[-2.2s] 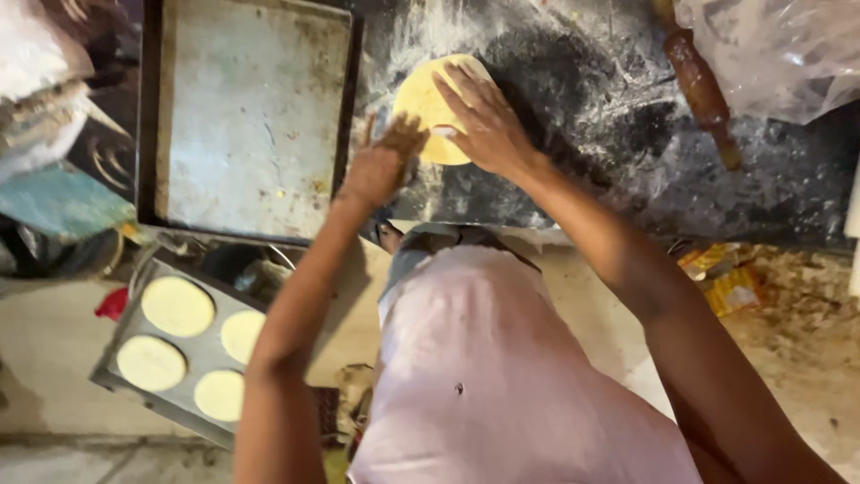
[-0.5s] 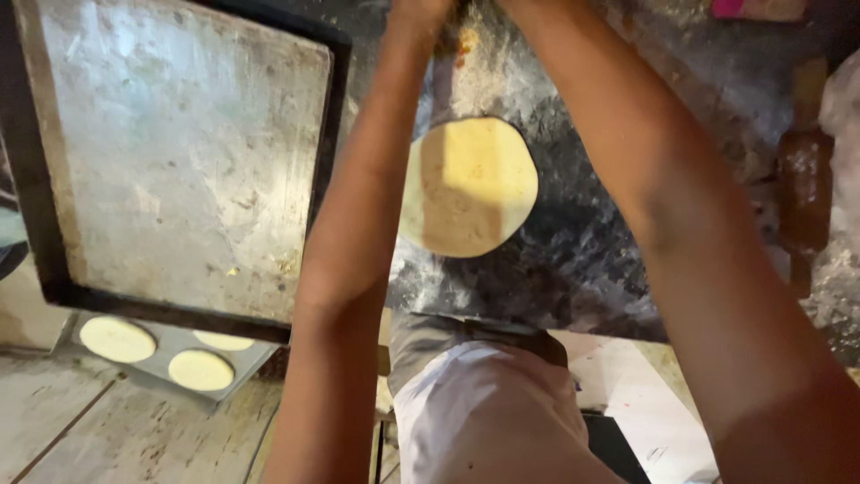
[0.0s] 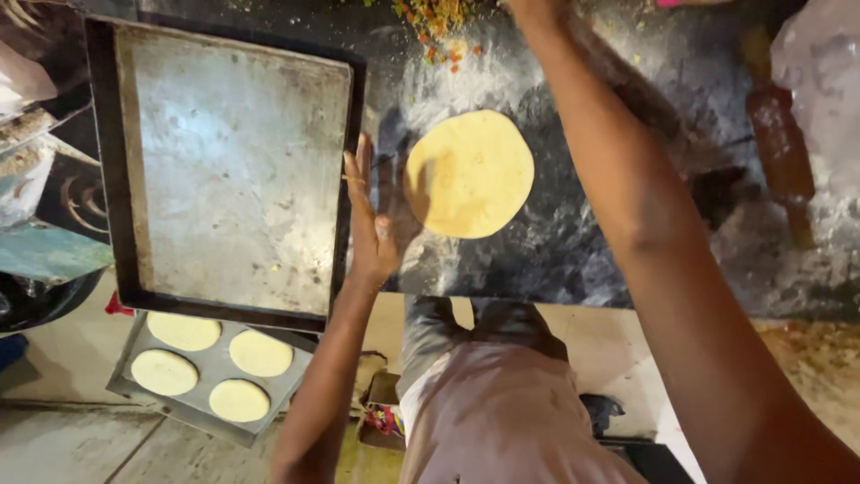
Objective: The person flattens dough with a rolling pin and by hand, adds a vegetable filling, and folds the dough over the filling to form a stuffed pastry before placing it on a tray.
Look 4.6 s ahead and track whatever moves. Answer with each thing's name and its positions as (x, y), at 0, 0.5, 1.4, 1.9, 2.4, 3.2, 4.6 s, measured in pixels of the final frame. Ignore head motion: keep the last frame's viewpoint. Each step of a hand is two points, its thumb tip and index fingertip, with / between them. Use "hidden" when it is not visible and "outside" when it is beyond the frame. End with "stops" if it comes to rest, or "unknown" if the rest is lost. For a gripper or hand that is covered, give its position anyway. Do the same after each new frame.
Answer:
round yellow dough: (469, 173) (469, 173) (469, 173) (469, 173) (469, 173) (485, 174) (430, 153)
handful of chopped vegetable filling: hidden (527, 117) (491, 176) (484, 174) (484, 174) (486, 176) (427, 143)
left hand: (386, 220)/(347, 151) (415, 216)/(419, 141) (466, 201)/(490, 152) (432, 68)/(421, 8) (442, 49)/(434, 41) (469, 223)/(455, 217) (437, 175)/(427, 152)

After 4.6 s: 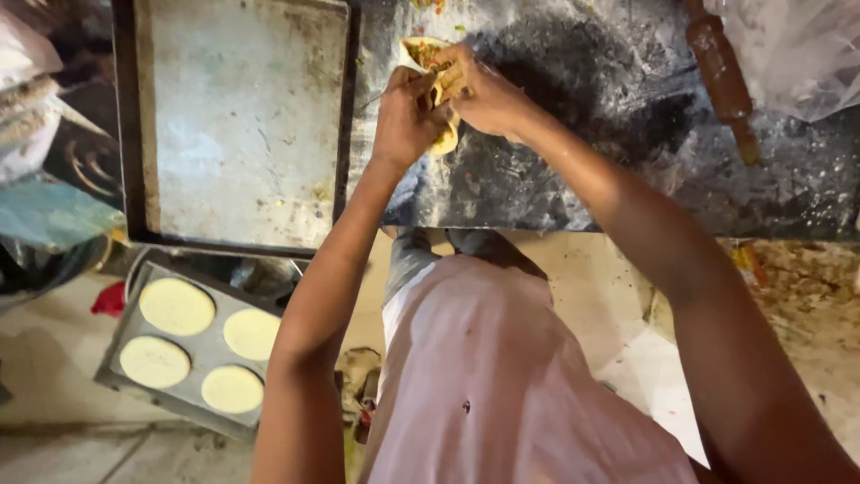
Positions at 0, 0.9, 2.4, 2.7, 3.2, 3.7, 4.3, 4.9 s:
round yellow dough: (431, 94) (459, 78) (464, 100) (458, 108) (450, 114) (448, 114) (465, 128) (470, 133)
handful of chopped vegetable filling: (430, 78) (442, 84) (437, 122) (437, 129) (443, 131) (449, 129) (462, 139) (470, 116)
left hand: (442, 100)/(433, 79) (440, 77)/(434, 72) (434, 81)/(436, 77) (434, 80)/(433, 78) (439, 79)/(436, 74) (441, 67)/(433, 48) (422, 120)/(430, 82) (448, 148)/(438, 106)
right hand: (454, 106)/(444, 67) (468, 36)/(429, 41) (472, 64)/(456, 44) (471, 79)/(457, 58) (458, 85)/(453, 66) (453, 85)/(450, 80) (445, 102)/(430, 100) (465, 124)/(468, 101)

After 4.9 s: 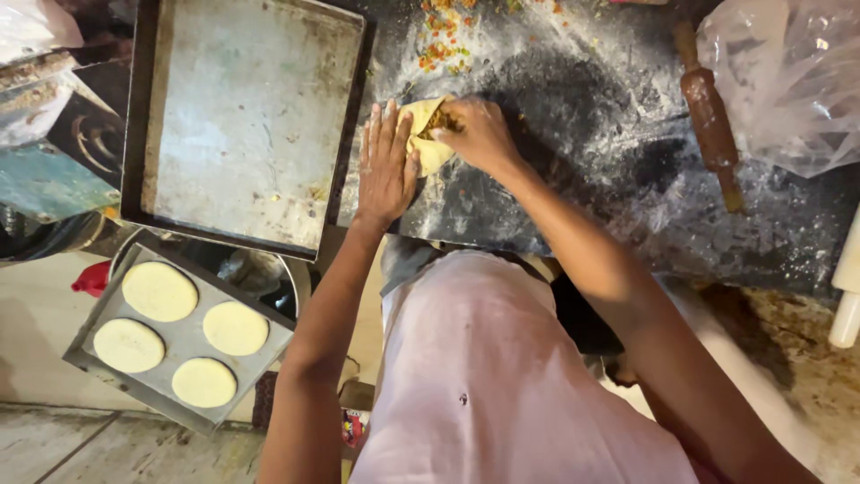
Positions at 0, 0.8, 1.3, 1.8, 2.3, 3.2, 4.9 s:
round yellow dough: (423, 134) (422, 141) (425, 141) (425, 139) (422, 139) (417, 131) (341, 197)
left hand: (414, 150)/(407, 110) (417, 142)/(420, 98) (415, 141)/(428, 104) (417, 140)/(430, 120) (413, 136)/(424, 117) (392, 151)/(390, 110) (315, 193)/(333, 173)
right hand: (436, 131)/(441, 110) (443, 138)/(422, 131) (454, 126)/(445, 112) (457, 154)/(463, 128) (429, 136)/(432, 122) (419, 130)/(418, 119) (463, 55)/(462, 10)

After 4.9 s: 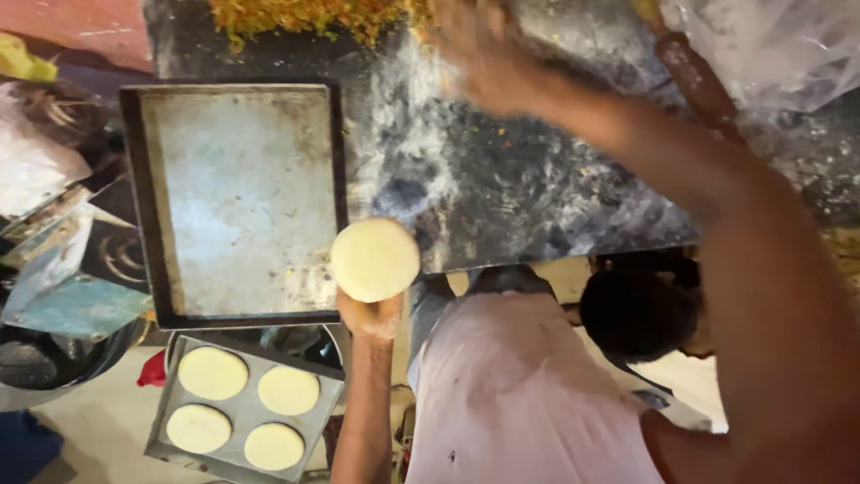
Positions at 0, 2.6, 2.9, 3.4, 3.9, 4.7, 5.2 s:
round yellow dough: (375, 258) (349, 213) (338, 218) (435, 167) (445, 174) (415, 155) (411, 157)
left hand: (350, 263)/(360, 238) (321, 225)/(337, 197) (309, 228)/(322, 198) (352, 185)/(368, 152) (374, 214)/(397, 185) (362, 187)/(371, 162) (375, 215)/(384, 189)
right hand: (450, 89)/(437, 47) (594, 170)/(594, 177) (528, 128)/(536, 126) (459, 163)/(454, 120) (409, 129)/(420, 73) (385, 137)/(395, 75) (377, 111)/(381, 62)

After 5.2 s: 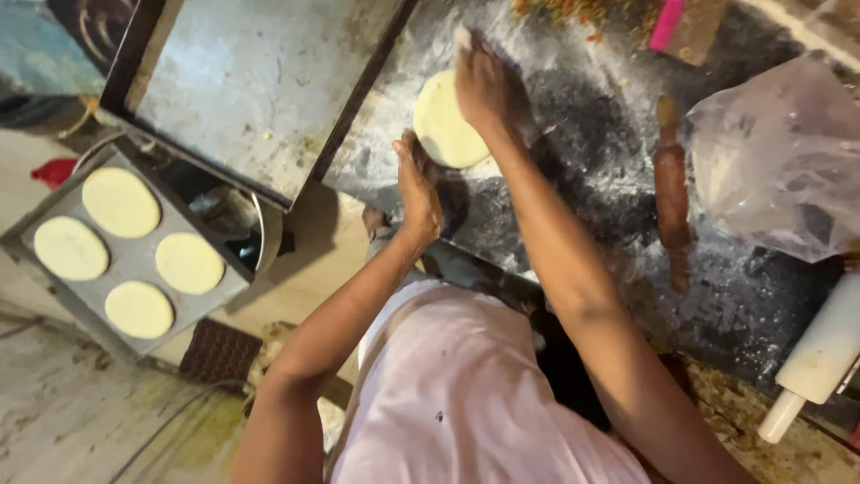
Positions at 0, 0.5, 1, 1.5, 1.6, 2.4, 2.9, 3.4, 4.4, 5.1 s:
round yellow dough: (456, 120) (451, 114) (450, 125) (453, 122) (454, 123) (455, 138) (467, 143) (449, 123) stops
left hand: (394, 149)/(411, 133) (360, 87)/(401, 75) (376, 147)/(402, 131) (354, 110)/(396, 93) (351, 125)/(396, 110) (377, 117)/(411, 108) (376, 157)/(411, 151) (344, 102)/(383, 97) (355, 118)/(388, 100) (366, 158)/(384, 138)
right hand: (453, 59)/(485, 18) (426, 74)/(459, 24) (468, 56)/(485, 23) (434, 88)/(469, 29) (449, 54)/(489, 3) (446, 94)/(481, 43) (419, 98)/(458, 41) (481, 68)/(514, 17) (451, 87)/(470, 27) (404, 37)/outside

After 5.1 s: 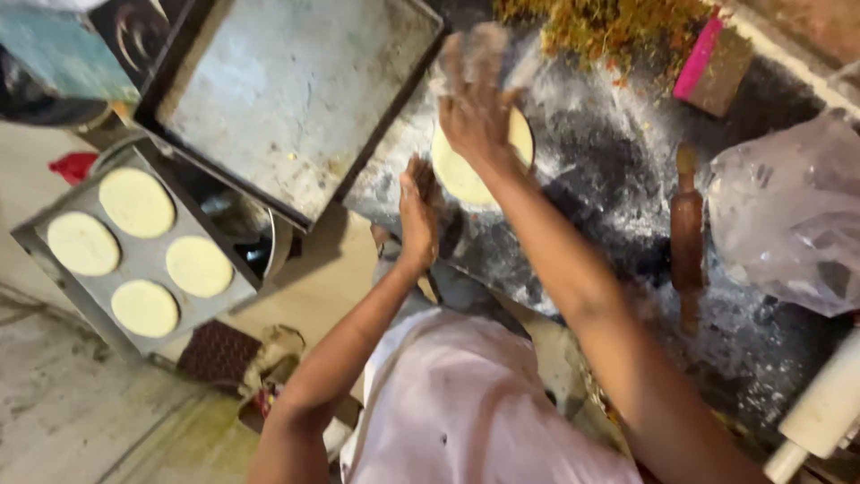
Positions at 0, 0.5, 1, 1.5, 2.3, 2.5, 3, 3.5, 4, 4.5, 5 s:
round yellow dough: (484, 152) (485, 144) (493, 154) (503, 151) (488, 156) (482, 161) (476, 185) (381, 262) (292, 31) (324, 48) (324, 48)
large dark-rimmed metal baking tray: (288, 81) (288, 81) (288, 81) (288, 81) (288, 81) (288, 81) (288, 81) (288, 81) (288, 81) (288, 81) (230, 127)
left hand: (401, 176)/(416, 155) (405, 175)/(425, 165) (404, 175)/(425, 162) (416, 183)/(435, 170) (372, 236)/(395, 220) (365, 251)/(386, 234) (379, 248)/(365, 236) (363, 274)/(364, 251) (276, 35)/(281, 21) (230, 177)/(160, 186) (187, 237)/(175, 224)
right hand: (450, 62)/(469, 18) (470, 68)/(498, 25) (472, 48)/outside (475, 120)/(509, 71) (466, 88)/(483, 33) (479, 80)/(510, 34) (485, 165)/(484, 145) (399, 235)/(384, 214) (326, 16)/outside (399, 82)/(442, 55) (445, 104)/(449, 70)

